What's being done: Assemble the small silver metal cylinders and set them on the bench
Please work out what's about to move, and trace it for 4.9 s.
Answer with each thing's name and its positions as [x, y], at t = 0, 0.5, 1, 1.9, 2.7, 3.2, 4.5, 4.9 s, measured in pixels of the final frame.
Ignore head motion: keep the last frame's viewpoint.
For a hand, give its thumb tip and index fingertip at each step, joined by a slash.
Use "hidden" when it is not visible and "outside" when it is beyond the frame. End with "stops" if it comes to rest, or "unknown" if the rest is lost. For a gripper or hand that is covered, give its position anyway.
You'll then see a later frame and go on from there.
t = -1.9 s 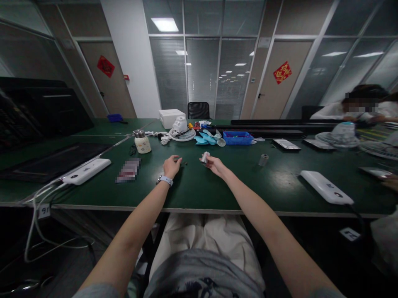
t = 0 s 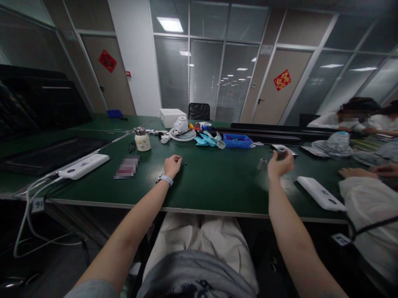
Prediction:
silver metal cylinder: [282, 153] [279, 160] [276, 167] stops
silver metal cylinder: [261, 164] [261, 164] [261, 164] [261, 164] [261, 164] [261, 164] [199, 162] [199, 163]
small dark metal insert: [185, 164] [185, 164] [184, 164] [279, 161] [277, 160] hidden hidden hidden
left hand: [181, 159]/[181, 159] [180, 160]/[180, 159] [176, 160]/[180, 164] [176, 161]/[180, 164] [177, 161]/[181, 164] [177, 161]/[181, 164] [197, 159]/[198, 157] [197, 156]/[196, 156]
right hand: [274, 152]/[282, 149] [274, 159]/[289, 155] [180, 167]/[183, 164] [283, 159]/[284, 159] [278, 159]/[280, 160] unknown

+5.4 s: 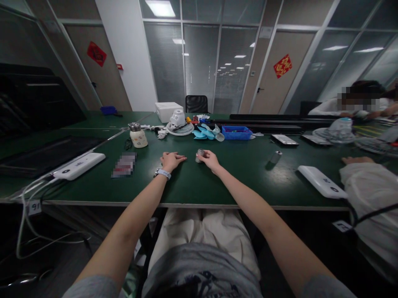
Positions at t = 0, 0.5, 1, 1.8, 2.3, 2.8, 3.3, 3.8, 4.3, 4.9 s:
silver metal cylinder: [275, 157] [275, 157] [275, 157] [275, 157] [275, 157] [275, 157] hidden hidden hidden [213, 150]
silver metal cylinder: [200, 156] [207, 152] [221, 145] [267, 152] [267, 156] stops
small dark metal insert: [186, 158] [183, 159] [183, 159] [183, 159] [183, 159] [190, 154] [271, 148] hidden hidden hidden
left hand: [186, 158]/[183, 157] [179, 151]/[179, 154] [177, 152]/[179, 157] [175, 153]/[178, 158] [175, 152]/[178, 158] [176, 152]/[179, 159] [176, 152]/[178, 159] [176, 152]/[178, 159] [176, 153]/[178, 159] [188, 151]/[189, 151]
right hand: [197, 156]/[200, 152] [211, 149]/[207, 149] [218, 146]/[221, 142] [260, 154]/[275, 148] [191, 160]/[190, 154] [192, 153]/[192, 153] [273, 147]/[274, 148] [268, 150]/[275, 149] unknown

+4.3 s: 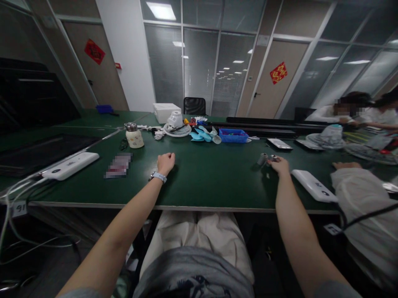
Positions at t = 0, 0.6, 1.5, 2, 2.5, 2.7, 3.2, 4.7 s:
silver metal cylinder: hidden [210, 152] [192, 157] [202, 154] [205, 153] [208, 151] [211, 153] [263, 159]
left hand: [173, 154]/[174, 160] [185, 152]/[185, 153] [181, 154]/[178, 149] [178, 154]/[175, 151] [178, 153]/[175, 152] stops

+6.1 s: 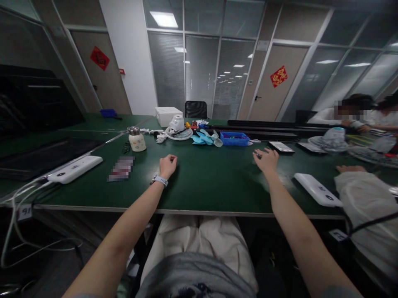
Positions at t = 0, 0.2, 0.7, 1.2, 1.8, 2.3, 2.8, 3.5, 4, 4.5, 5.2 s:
silver metal cylinder: hidden hidden hidden hidden hidden hidden hidden hidden hidden [264, 161] [194, 161]
left hand: [176, 158]/[177, 159] [176, 158]/[177, 159] [177, 159]/[177, 159] [177, 159]/[177, 159] [177, 159]/[177, 160] [177, 159]/[177, 160] [177, 160]/[177, 160] [177, 160]/[177, 160] [177, 160]/[177, 160] [177, 160]/[177, 160] [191, 158]/[191, 156]
right hand: [255, 153]/[255, 151] [259, 155]/[259, 154] [258, 156]/[258, 155] [265, 155]/[267, 151] [256, 155]/[257, 151] [259, 154]/[258, 150] [259, 152]/[261, 146] [262, 153]/[263, 148] [260, 155]/[265, 149] [260, 164]/[265, 161] [187, 166]/[191, 161]

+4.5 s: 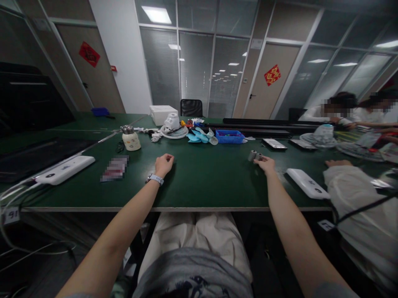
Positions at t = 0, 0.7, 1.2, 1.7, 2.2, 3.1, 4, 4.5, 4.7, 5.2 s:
silver metal cylinder: [258, 157] [189, 159] [187, 158] [197, 157] [201, 154] [270, 154] [266, 162] stops
small dark metal insert: hidden hidden [180, 155] [178, 162] [178, 162] [178, 162] [178, 164] [216, 146] [258, 147] hidden
left hand: [173, 158]/[173, 158] [186, 156]/[187, 153] [180, 154]/[180, 154] [176, 155]/[176, 157] [174, 154]/[174, 158] [174, 155]/[174, 159] [173, 155]/[173, 159] [170, 156]/[173, 156] [168, 156]/[173, 158] [169, 157]/[174, 160]
right hand: [254, 160]/[259, 157] [183, 164]/[187, 158] [180, 165]/[186, 159] [195, 156]/[195, 156] [202, 151]/[198, 151] [267, 152]/[275, 149] [177, 164]/[181, 160] [216, 147]/[216, 146] [259, 147]/[259, 146] [270, 156]/[271, 157]

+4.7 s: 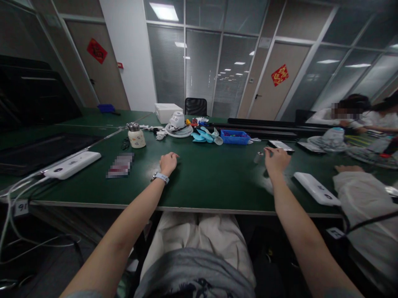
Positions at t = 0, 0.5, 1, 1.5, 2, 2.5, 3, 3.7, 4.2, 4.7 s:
silver metal cylinder: [258, 157] [258, 157] [250, 155] [243, 153] [196, 159] [197, 158] [205, 155] [211, 154] [256, 153] hidden
left hand: [173, 155]/[178, 157] [174, 156]/[178, 159] [175, 156]/[178, 157] [177, 155]/[180, 161] [196, 155]/[196, 154] [185, 157]/[184, 157] [181, 153]/[180, 155] stops
right hand: [267, 149]/[266, 148] [277, 159]/[278, 159] [253, 155]/[261, 145] [237, 156]/[241, 150] [191, 165]/[192, 155] [193, 165]/[194, 154] [205, 155]/[203, 152] [212, 150]/[207, 152] [251, 153]/[258, 150] [257, 154]/[269, 148]

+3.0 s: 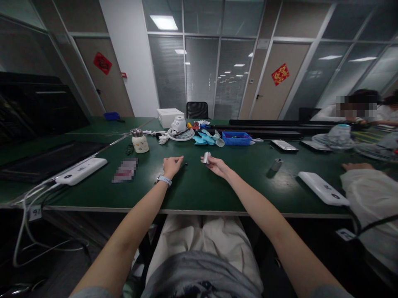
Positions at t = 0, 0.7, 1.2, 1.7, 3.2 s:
silver metal cylinder: [206, 157] [212, 157] [258, 154] hidden [265, 160]
small dark metal insert: [186, 163] [186, 163] [186, 163] [186, 163] [268, 153]
right hand: [206, 157]/[205, 155] [213, 152]/[208, 155] [253, 154]/[260, 150] [258, 154]/[271, 148] [270, 153]/[271, 153]

